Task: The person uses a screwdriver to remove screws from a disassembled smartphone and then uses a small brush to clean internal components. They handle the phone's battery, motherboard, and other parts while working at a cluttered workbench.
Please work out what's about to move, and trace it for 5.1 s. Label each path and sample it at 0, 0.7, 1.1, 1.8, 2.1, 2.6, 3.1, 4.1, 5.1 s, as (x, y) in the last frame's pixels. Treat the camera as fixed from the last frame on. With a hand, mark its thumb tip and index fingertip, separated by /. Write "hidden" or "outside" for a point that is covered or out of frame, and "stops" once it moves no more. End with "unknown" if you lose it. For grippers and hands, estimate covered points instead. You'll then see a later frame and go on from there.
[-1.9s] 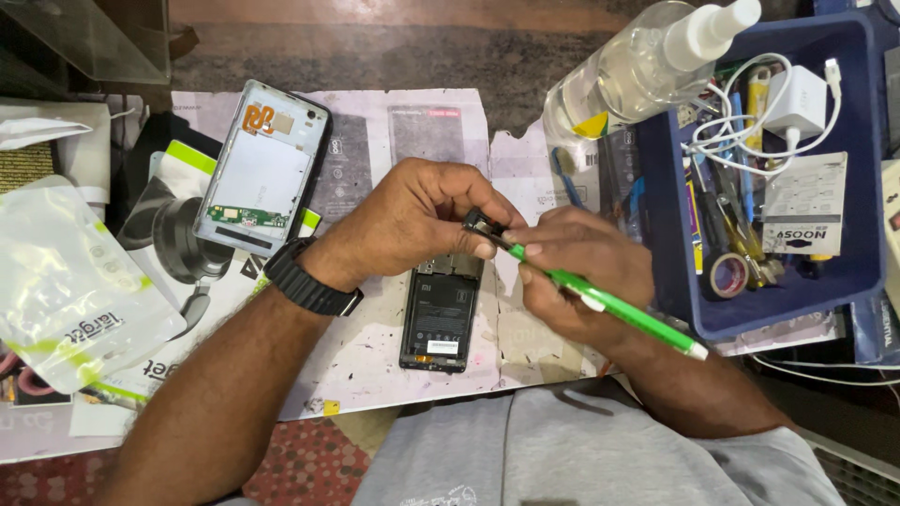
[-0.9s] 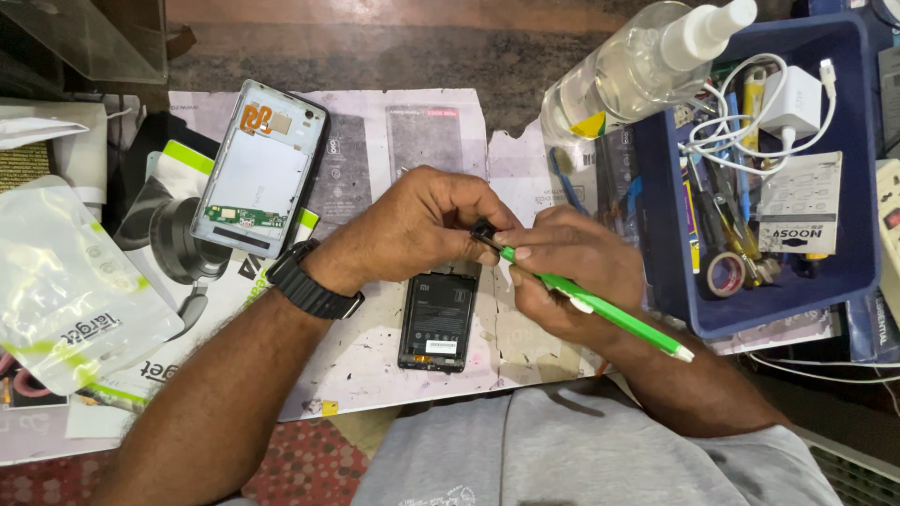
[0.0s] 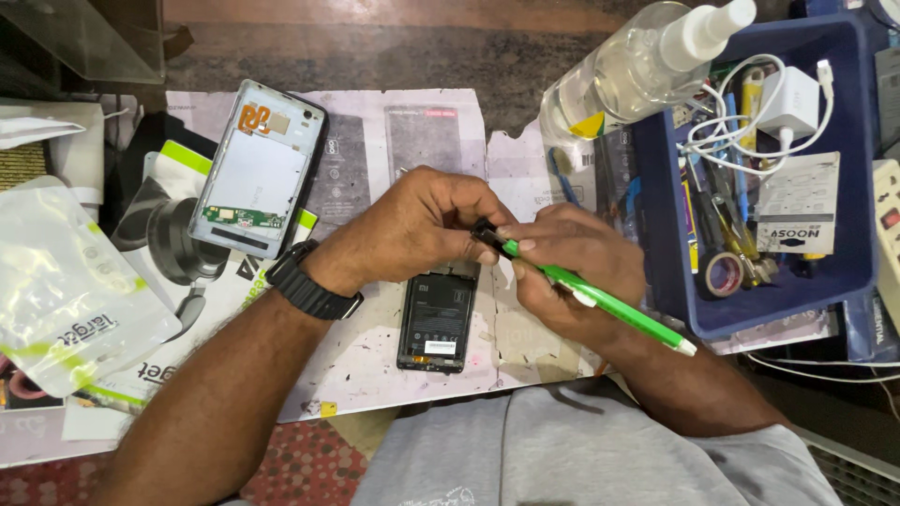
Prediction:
small black speaker module: (484, 228) (481, 228) (486, 226) (491, 227) (483, 212) (484, 205) (444, 153) (489, 179) outside
green-handled craft knife: (591, 292) (587, 295) (590, 293) (653, 280) (650, 289) (564, 277) (564, 265) (562, 244) (562, 244)
blue toothbrush: (567, 186) (567, 186) (567, 186) (567, 186) (567, 186) (567, 186) (615, 176) (762, 147) (757, 87)
left hand: (493, 260)/(509, 241) (493, 257)/(510, 237) (496, 257)/(511, 239) (489, 247)/(503, 217) (477, 229)/(490, 200) (478, 225)/(491, 189) (447, 172)/(444, 136) (488, 198)/(501, 163) outside
right hand: (517, 267)/(527, 250) (514, 267)/(523, 249) (516, 264)/(527, 248) (579, 235)/(610, 225) (556, 243)/(590, 224) (561, 264)/(540, 234) (523, 253)/(511, 235) (738, 183)/(787, 124) (725, 145)/(776, 52)

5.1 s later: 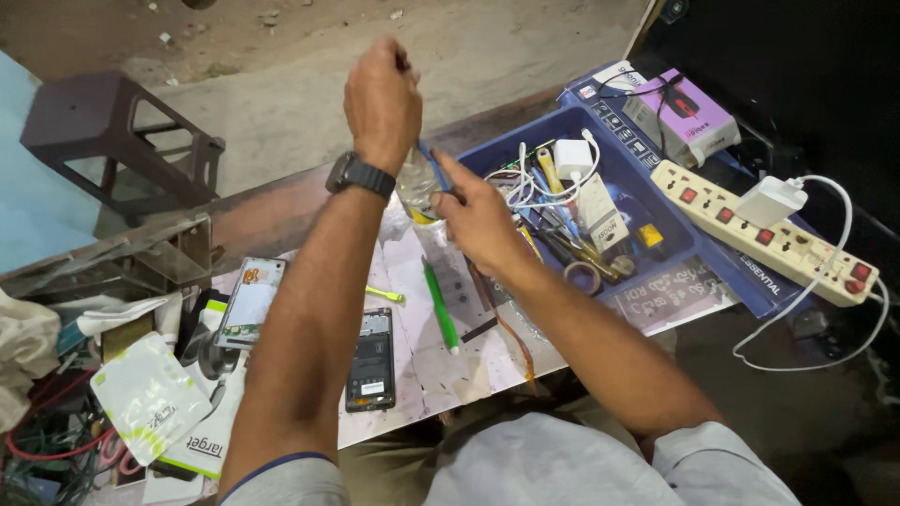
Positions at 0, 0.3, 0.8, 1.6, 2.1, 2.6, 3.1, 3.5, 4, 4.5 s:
small black speaker module: (402, 60) (401, 71) (386, 61) (311, 248) (312, 245) (342, 249) (328, 256) (331, 257) (331, 256) (328, 240)
blue toothbrush: (437, 171) (440, 178) (426, 167) (326, 314) (370, 266) (338, 259) (338, 251) (350, 256) (344, 249) (324, 268)
left hand: (410, 71)/(400, 64) (409, 82)/(398, 74) (390, 45)/(383, 37) (319, 252)/(311, 244) (321, 254)/(314, 237) (337, 259)/(337, 244) (343, 262)/(340, 248) (342, 266)/(337, 249) (341, 265)/(336, 248) (334, 246)/(328, 237)
right hand: (431, 202)/(435, 155) (434, 202)/(435, 156) (417, 176)/(416, 134) (351, 323)/(303, 306) (375, 275)/(360, 236) (369, 263)/(326, 246) (372, 258)/(323, 248) (383, 258)/(343, 245) (371, 263)/(339, 244) (354, 292)/(310, 269)

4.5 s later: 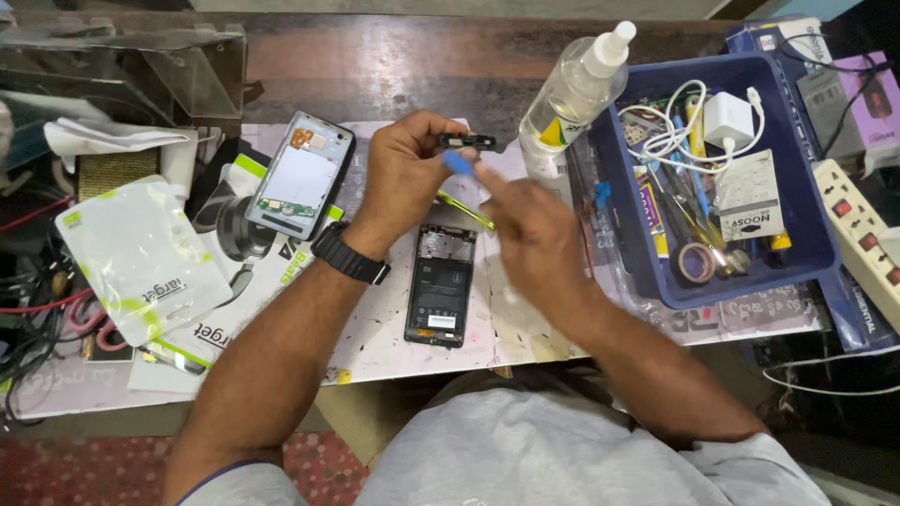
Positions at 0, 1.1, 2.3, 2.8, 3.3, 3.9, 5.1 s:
small black speaker module: (467, 141) (477, 155) (486, 158) (487, 157) (488, 160) (483, 161) (491, 164)
blue toothbrush: (481, 180) (542, 163) (539, 172) (555, 157) (553, 162) (513, 173) (562, 160)
left hand: (472, 150)/(468, 136) (480, 170)/(482, 145) (487, 175)/(491, 147) (487, 175)/(490, 149) (488, 176)/(488, 150) (495, 182)/(497, 159) (490, 180)/(494, 155)
right hand: (493, 216)/(472, 176) (567, 190)/(551, 162) (578, 183)/(560, 163) (586, 174)/(568, 153) (574, 181)/(558, 160) (540, 191)/(523, 164) (584, 182)/(565, 161)

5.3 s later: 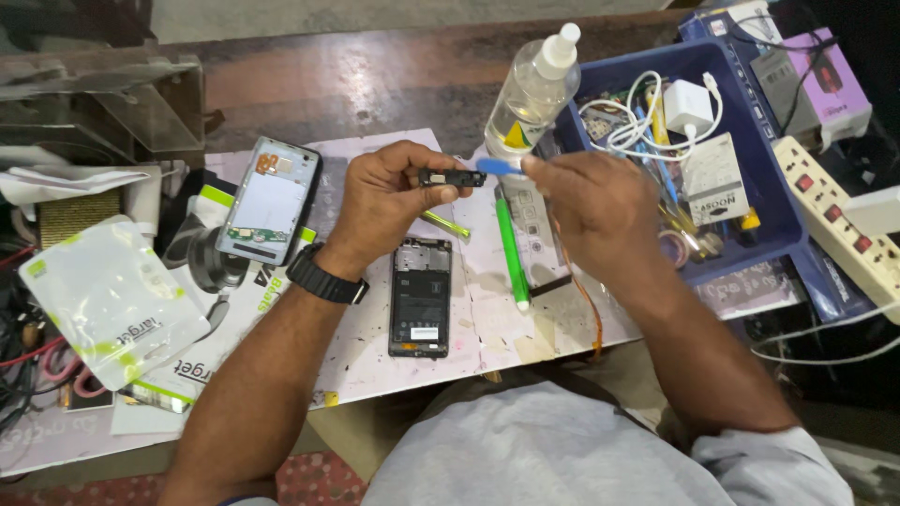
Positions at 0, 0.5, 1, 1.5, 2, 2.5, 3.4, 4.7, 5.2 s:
small black speaker module: (453, 177) (450, 176) (460, 182) (471, 192) (485, 195) (486, 193) (485, 193) (448, 187) (449, 233)
blue toothbrush: (520, 170) (506, 183) (522, 171) (517, 244) (544, 237) (574, 213) (573, 220) (455, 261) (455, 261)
left hand: (454, 194)/(453, 169) (457, 194)/(456, 169) (459, 198)/(461, 174) (457, 208)/(467, 172) (455, 209)/(465, 182) (453, 208)/(463, 179) (451, 205)/(460, 178) (437, 202)/(441, 172) (435, 211)/(424, 206)
right hand: (546, 193)/(525, 171) (542, 197)/(519, 179) (503, 189)/(502, 164) (501, 210)/(505, 197) (504, 207)/(527, 191) (509, 212)/(523, 183) (510, 212)/(524, 183) (475, 217)/(470, 184) (470, 255)/(464, 243)

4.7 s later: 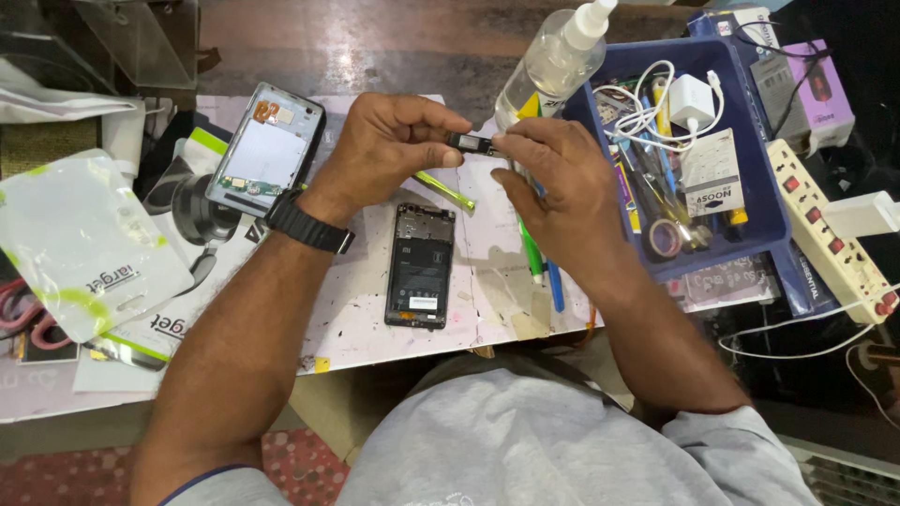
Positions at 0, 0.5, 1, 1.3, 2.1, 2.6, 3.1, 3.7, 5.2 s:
small black speaker module: (475, 143) (479, 188) (450, 271) (451, 264) (469, 279) (468, 232) (436, 194) hidden (492, 219)
small green circuit board: (252, 186) (252, 186) (252, 186) (252, 186) (252, 186) (252, 186) (252, 186) (234, 172) (431, 163)
left hand: (458, 160)/(465, 128) (449, 172)/(436, 166) unknown
right hand: (501, 177)/(507, 138) (485, 219)/(487, 204) (460, 289)/(458, 272) (463, 278)/(457, 258) (468, 293)/(468, 274) (479, 252)/(480, 237) (412, 217)/(409, 197) (250, 178)/(251, 167) (460, 187)/(454, 168)

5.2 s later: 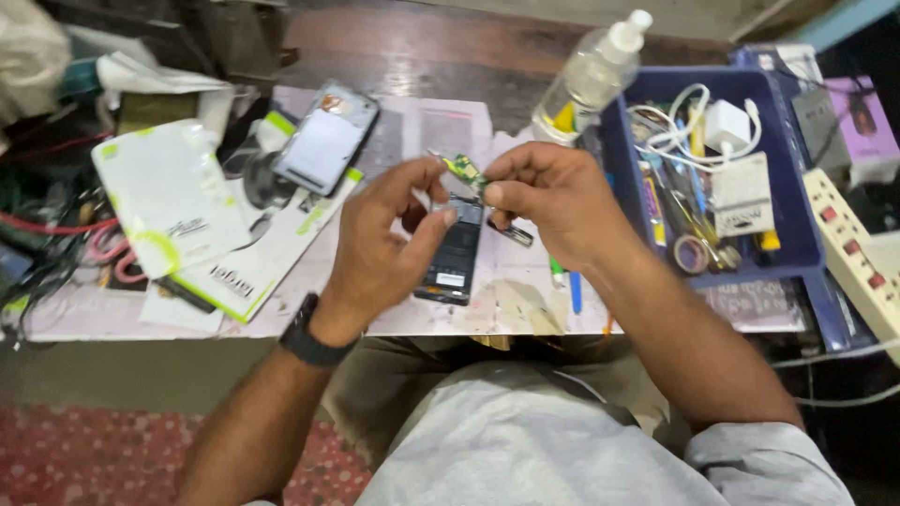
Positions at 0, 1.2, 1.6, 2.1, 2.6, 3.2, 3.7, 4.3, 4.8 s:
small green circuit board: (467, 173) (509, 182) stops
left hand: (440, 217)/(435, 176) (490, 183)/(501, 167) (490, 185)/(500, 170) (493, 194)/(500, 172) stops
right hand: (490, 191)/(486, 176) (527, 215)/(530, 193) (524, 214)/(529, 194) (522, 216)/(528, 194) (524, 211)/(527, 195) (524, 204)/(537, 179) (525, 205)/(538, 182) (527, 205)/(540, 183) (535, 201)/(530, 191)

